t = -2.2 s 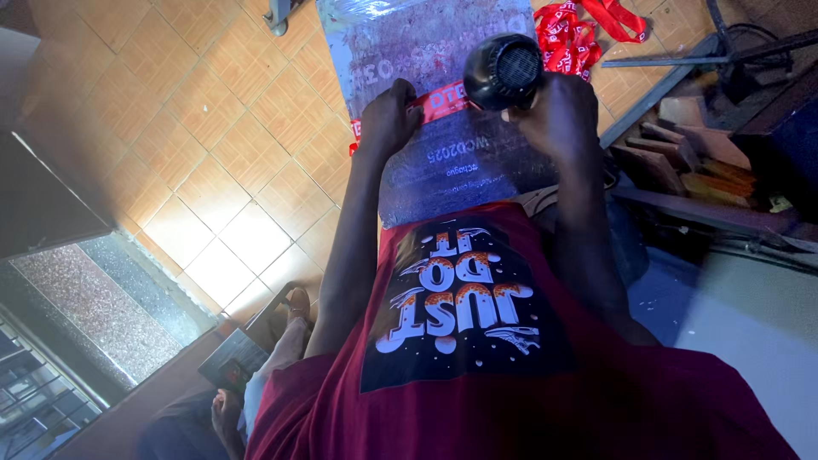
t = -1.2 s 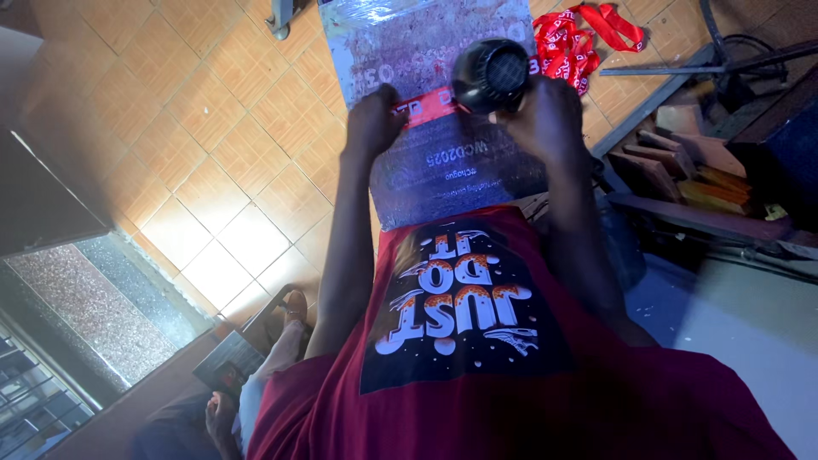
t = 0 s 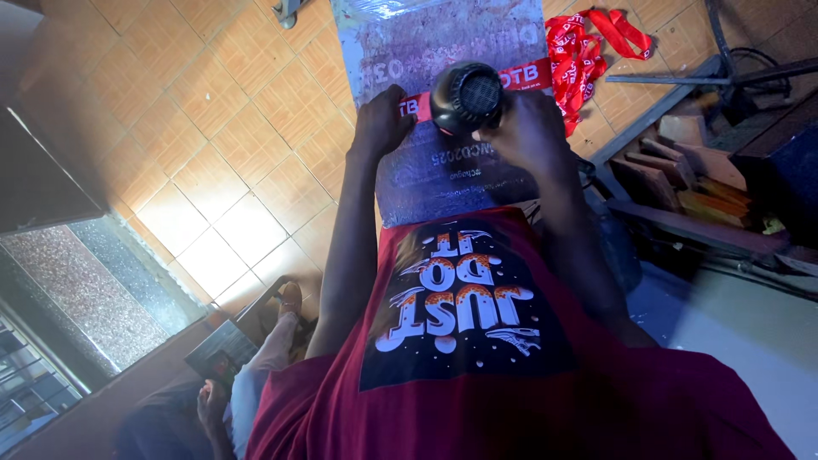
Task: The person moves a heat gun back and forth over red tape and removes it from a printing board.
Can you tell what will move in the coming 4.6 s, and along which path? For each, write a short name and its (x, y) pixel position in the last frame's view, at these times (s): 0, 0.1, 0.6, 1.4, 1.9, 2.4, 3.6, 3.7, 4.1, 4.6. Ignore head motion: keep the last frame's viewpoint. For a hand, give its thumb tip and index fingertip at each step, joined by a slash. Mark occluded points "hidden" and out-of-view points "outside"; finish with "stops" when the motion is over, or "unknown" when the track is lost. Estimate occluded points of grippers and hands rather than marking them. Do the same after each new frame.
black heat gun: (468, 98) (482, 94) (479, 77) (490, 79) (486, 87) (481, 82) (514, 75) (516, 73) (460, 87) (483, 89)
left hand: (414, 116)/(403, 104) (413, 117)/(401, 104) (413, 117)/(404, 104) (413, 117)/(403, 105) (413, 117)/(402, 104) (412, 117)/(403, 111) (377, 120)/(377, 118) (384, 122)/(374, 121) (414, 125)/(395, 106) (413, 129)/(395, 109)
right hand: (474, 135)/(492, 119) (488, 128)/(501, 123) (476, 111)/(504, 110) (489, 118)/(507, 103) (489, 122)/(504, 115) (482, 120)/(508, 111) (510, 114)/(528, 102) (511, 113)/(530, 100) (465, 126)/(482, 116) (488, 126)/(505, 114)

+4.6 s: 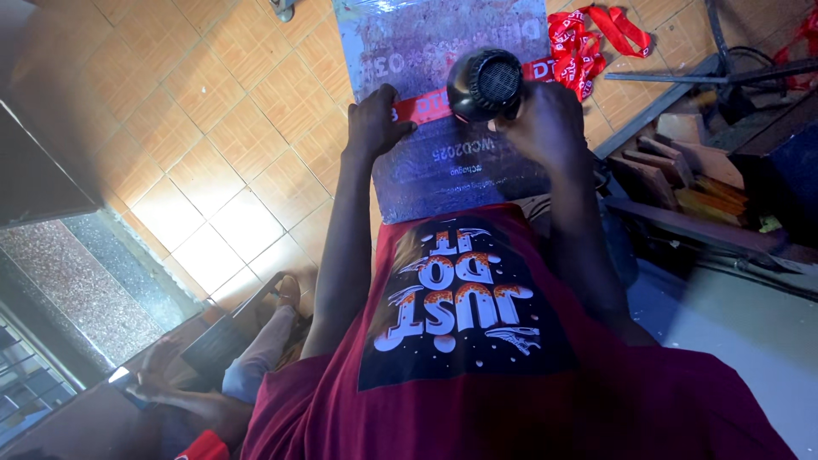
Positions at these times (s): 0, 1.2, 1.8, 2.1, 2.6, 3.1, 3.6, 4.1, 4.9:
black heat gun: (486, 86) (451, 86) (487, 93) (501, 78) (473, 83) (451, 93) (452, 93) (479, 71) (481, 73)
red printed tape: (429, 106) (407, 111) (435, 102) (430, 98) (418, 103) (402, 105) (402, 105) (421, 98) (422, 96)
left hand: (414, 126)/(395, 105) (411, 120)/(395, 103) (428, 111)/(417, 94) (377, 113)/(372, 104) (391, 105)/(385, 109) (377, 108)/(385, 101) stops
right hand: (490, 124)/(508, 112) (458, 123)/(475, 115) (493, 129)/(510, 120) (500, 121)/(523, 107) (478, 122)/(493, 106) (459, 124)/(478, 111) (459, 125)/(479, 115) (477, 111)/(494, 107) (478, 111)/(496, 104)

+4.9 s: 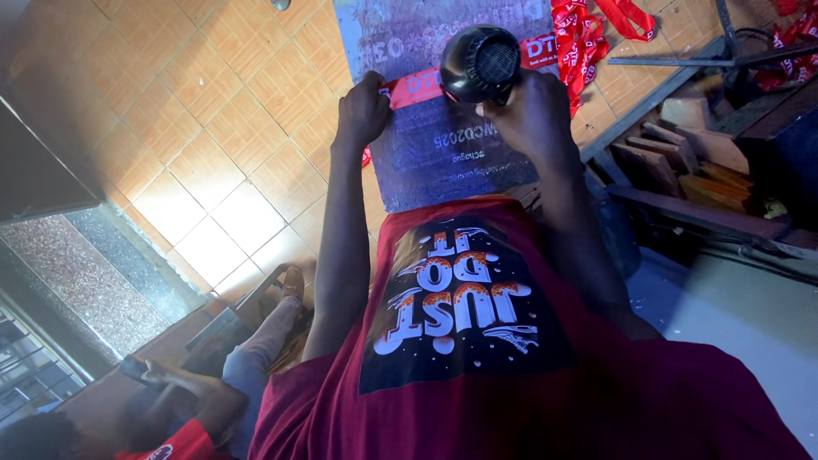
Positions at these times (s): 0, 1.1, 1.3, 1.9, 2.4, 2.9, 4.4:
black heat gun: (481, 65) (479, 57) (471, 70) (481, 64) (492, 67) (438, 89) (453, 92)
red printed tape: (421, 87) (421, 86) (417, 85) (416, 94) (417, 95) (486, 71) (403, 104)
left hand: (377, 100)/(381, 89) (392, 100)/(395, 87) (397, 93)/(398, 85) (371, 105)/(368, 107) (381, 103)/(378, 103) (385, 103)/(385, 103) (378, 99)/(380, 106)
right hand: (477, 105)/(496, 97) (475, 100)/(499, 98) (469, 112)/(491, 105) (477, 109)/(495, 98) (489, 107)/(504, 98) (447, 125)/(463, 109) (456, 129)/(475, 120)

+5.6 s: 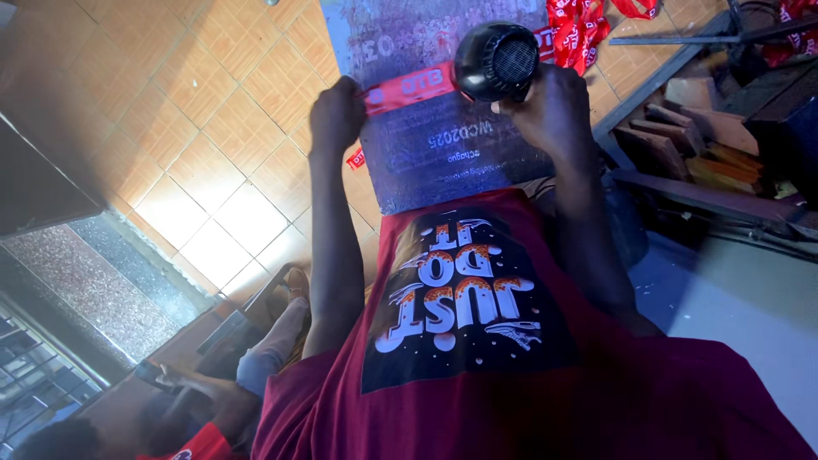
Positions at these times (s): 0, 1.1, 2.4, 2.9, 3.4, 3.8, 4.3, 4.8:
black heat gun: (496, 63) (418, 54) (451, 64) (450, 64) (497, 53) (447, 66) (465, 57) (433, 75)
red printed tape: (422, 86) (487, 56) (487, 56) (397, 89) (416, 87) (398, 93) (405, 86) (387, 90)
left hand: (354, 104)/(355, 97) (427, 95)/(404, 22) (448, 103)/(431, 31) (373, 96)/(374, 78) (372, 87)/(367, 91) (382, 97)/(371, 87) (370, 94)/(365, 90) (369, 83)/(365, 89)
right hand: (493, 107)/(515, 86) (458, 111)/(473, 82) (451, 111)/(480, 78) (460, 101)/(480, 97) (493, 101)/(512, 92) (455, 104)/(469, 96) (469, 100)/(482, 88) (449, 108)/(466, 99)

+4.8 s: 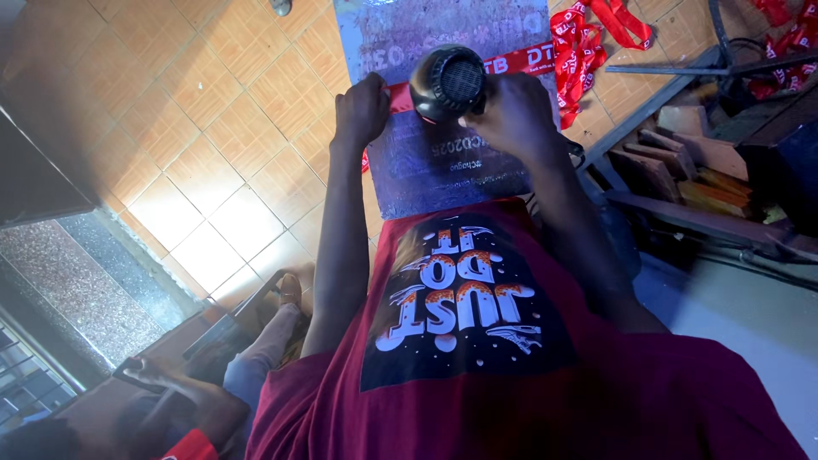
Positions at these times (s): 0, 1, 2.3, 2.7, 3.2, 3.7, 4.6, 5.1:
black heat gun: (449, 83) (441, 85) (507, 57) (480, 75) (476, 75) (442, 92) (449, 74) (463, 72)
red printed tape: (400, 97) (397, 98) (454, 84) (419, 103) (419, 101) (397, 106) (403, 105) (412, 101)
left hand: (383, 89)/(379, 95) (383, 89)/(382, 91) (439, 90)/(433, 90) (372, 120)/(370, 120) (378, 93)/(375, 104) stops
right hand: (462, 116)/(479, 107) (453, 118)/(470, 108) (503, 102)/(520, 97) (479, 118)/(497, 104) (479, 116)/(497, 113) (450, 129)/(469, 113) (455, 113)/(469, 107) (466, 110)/(483, 103)

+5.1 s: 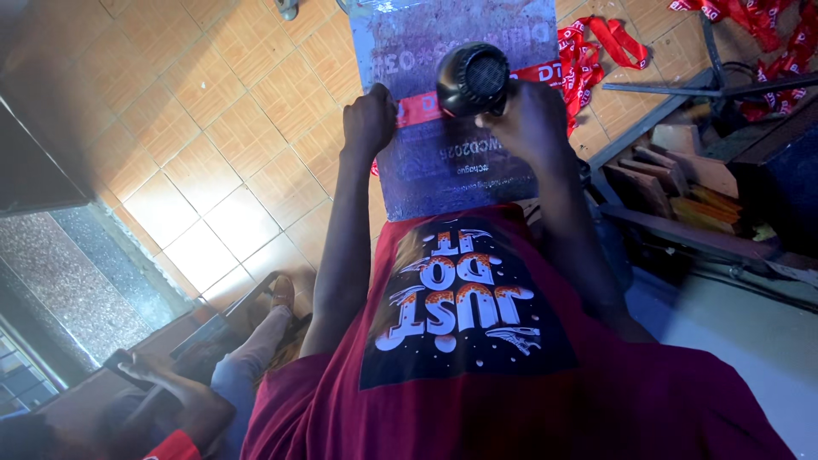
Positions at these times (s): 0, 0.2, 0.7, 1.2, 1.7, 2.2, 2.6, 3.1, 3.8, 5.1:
black heat gun: (474, 80) (492, 84) (497, 83) (464, 84) (488, 84) (450, 85) (458, 93) (486, 85) (485, 88) (473, 83)
left hand: (388, 102)/(383, 105) (399, 110)/(393, 105) (411, 120)/(402, 116) (399, 108)/(393, 96) (401, 105)/(396, 96) (400, 106)/(395, 95) (398, 107)/(394, 95) (398, 107)/(394, 95) (404, 105)/(401, 97) (388, 104)/(385, 101)
right hand: (476, 117)/(492, 112) (492, 125)/(509, 116) (495, 125)/(511, 115) (472, 118)/(484, 116) (491, 123)/(507, 116) (457, 121)/(473, 111) (467, 126)/(483, 115) (489, 124)/(505, 115) (487, 129)/(501, 115) (477, 119)/(493, 117)

